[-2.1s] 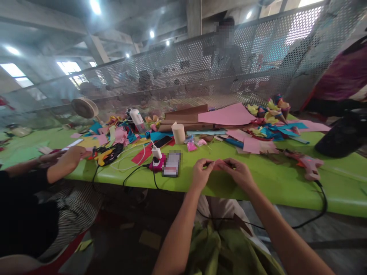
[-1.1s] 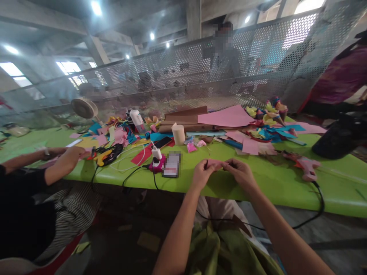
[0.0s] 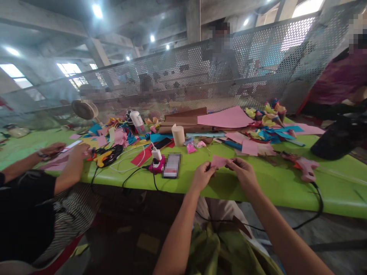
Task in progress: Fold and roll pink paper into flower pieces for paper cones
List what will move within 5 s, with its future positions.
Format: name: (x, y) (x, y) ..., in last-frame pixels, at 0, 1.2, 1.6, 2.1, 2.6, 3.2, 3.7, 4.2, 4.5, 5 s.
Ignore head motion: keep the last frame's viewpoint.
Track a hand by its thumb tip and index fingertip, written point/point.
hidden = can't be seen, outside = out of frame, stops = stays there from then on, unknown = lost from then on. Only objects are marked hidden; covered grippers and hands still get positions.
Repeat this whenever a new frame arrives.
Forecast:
small folded pink paper: (218, 162) (219, 164) (218, 166) (218, 166) (217, 164) (216, 163) (217, 170) stops
left hand: (217, 166)/(215, 171) (218, 166)/(218, 167) (218, 168)/(214, 166) (219, 168)/(214, 167) (215, 165)/(213, 162) (213, 165)/(215, 164) (216, 165)/(218, 166) (217, 167)/(219, 171) stops
right hand: (227, 160)/(227, 165) (227, 160)/(228, 167) (224, 163)/(224, 166) (222, 164)/(222, 168) (219, 166)/(220, 171) (225, 161)/(222, 161) (225, 162)/(224, 163) (220, 165)/(221, 167) stops

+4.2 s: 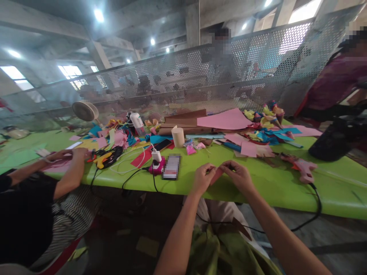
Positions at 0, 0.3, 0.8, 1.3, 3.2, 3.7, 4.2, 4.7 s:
small folded pink paper: (216, 174) (216, 174) (216, 174) (215, 174) (218, 160) (218, 157) stops
left hand: (217, 168)/(219, 172) (217, 168)/(218, 170) (216, 168)/(217, 171) (215, 167)/(214, 170) (214, 159)/(215, 168) (210, 154)/(208, 168) stops
right hand: (220, 167)/(220, 168) (219, 167)/(220, 169) (219, 167)/(219, 169) (221, 166)/(220, 169) (224, 157)/(227, 167) (228, 155)/(230, 164) stops

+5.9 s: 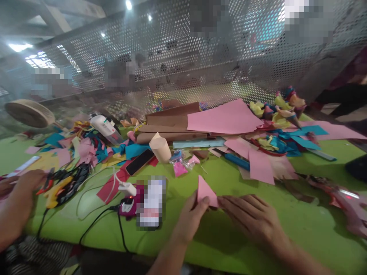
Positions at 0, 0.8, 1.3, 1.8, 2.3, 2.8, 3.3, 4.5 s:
small folded pink paper: (206, 192) (203, 190) (199, 186) (202, 186) stops
left hand: (210, 197)/(213, 198) (207, 198)/(204, 190) (204, 194)/(199, 184) (205, 194)/(200, 184) (211, 197)/(203, 182) (207, 193)/(205, 190) stops
right hand: (230, 208)/(219, 200) (277, 178)/(272, 178) unknown

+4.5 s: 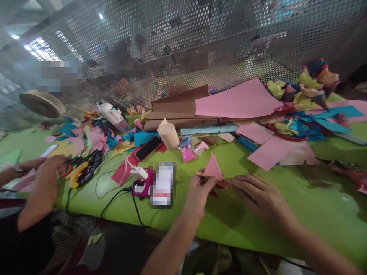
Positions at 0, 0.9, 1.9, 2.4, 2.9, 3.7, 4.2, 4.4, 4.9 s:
small folded pink paper: (213, 169) (218, 172) (220, 168) (221, 170) (219, 170) (218, 171) (220, 172) (217, 171) (216, 169)
left hand: (219, 176)/(215, 174) (224, 178)/(220, 177) (223, 177)/(225, 180) (227, 180)/(227, 183) (227, 179)/(226, 181) (224, 178)/(224, 180) (233, 184)/(229, 182) (230, 181)/(227, 181) (229, 180)/(226, 182)
right hand: (238, 188)/(225, 181) (234, 184)/(231, 187) (233, 185)/(224, 183) (233, 186)/(229, 188) (236, 183)/(231, 186) (231, 184)/(229, 186) (232, 184)/(230, 186) (233, 183)/(227, 182) (233, 185)/(225, 181)

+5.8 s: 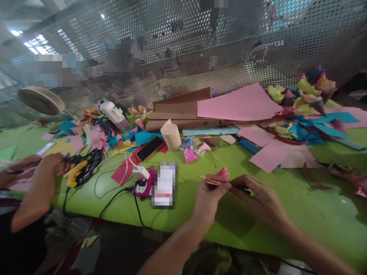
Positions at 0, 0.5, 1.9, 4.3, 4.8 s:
small folded pink paper: (221, 176) (226, 180) (218, 180) (211, 178) (210, 176)
left hand: (232, 184)/(228, 183) (238, 186)/(236, 185) (229, 182)/(226, 182) (215, 172)/(222, 184) (215, 171)/(221, 182)

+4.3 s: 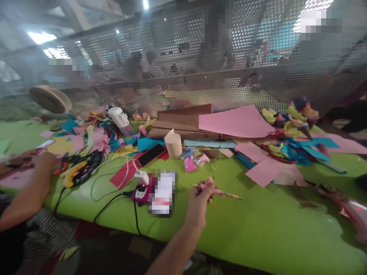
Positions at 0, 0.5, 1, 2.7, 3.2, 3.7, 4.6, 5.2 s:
small folded pink paper: (210, 187) (209, 185) (208, 185) (206, 184) (206, 183) (205, 183) (218, 194) (219, 197)
left hand: (215, 182)/(220, 194) (215, 181)/(219, 192) (214, 182)/(213, 191) (209, 180)/(214, 189) (211, 180)/(214, 189) (211, 180)/(207, 186) (217, 187)/(217, 190) (216, 188)/(215, 192)

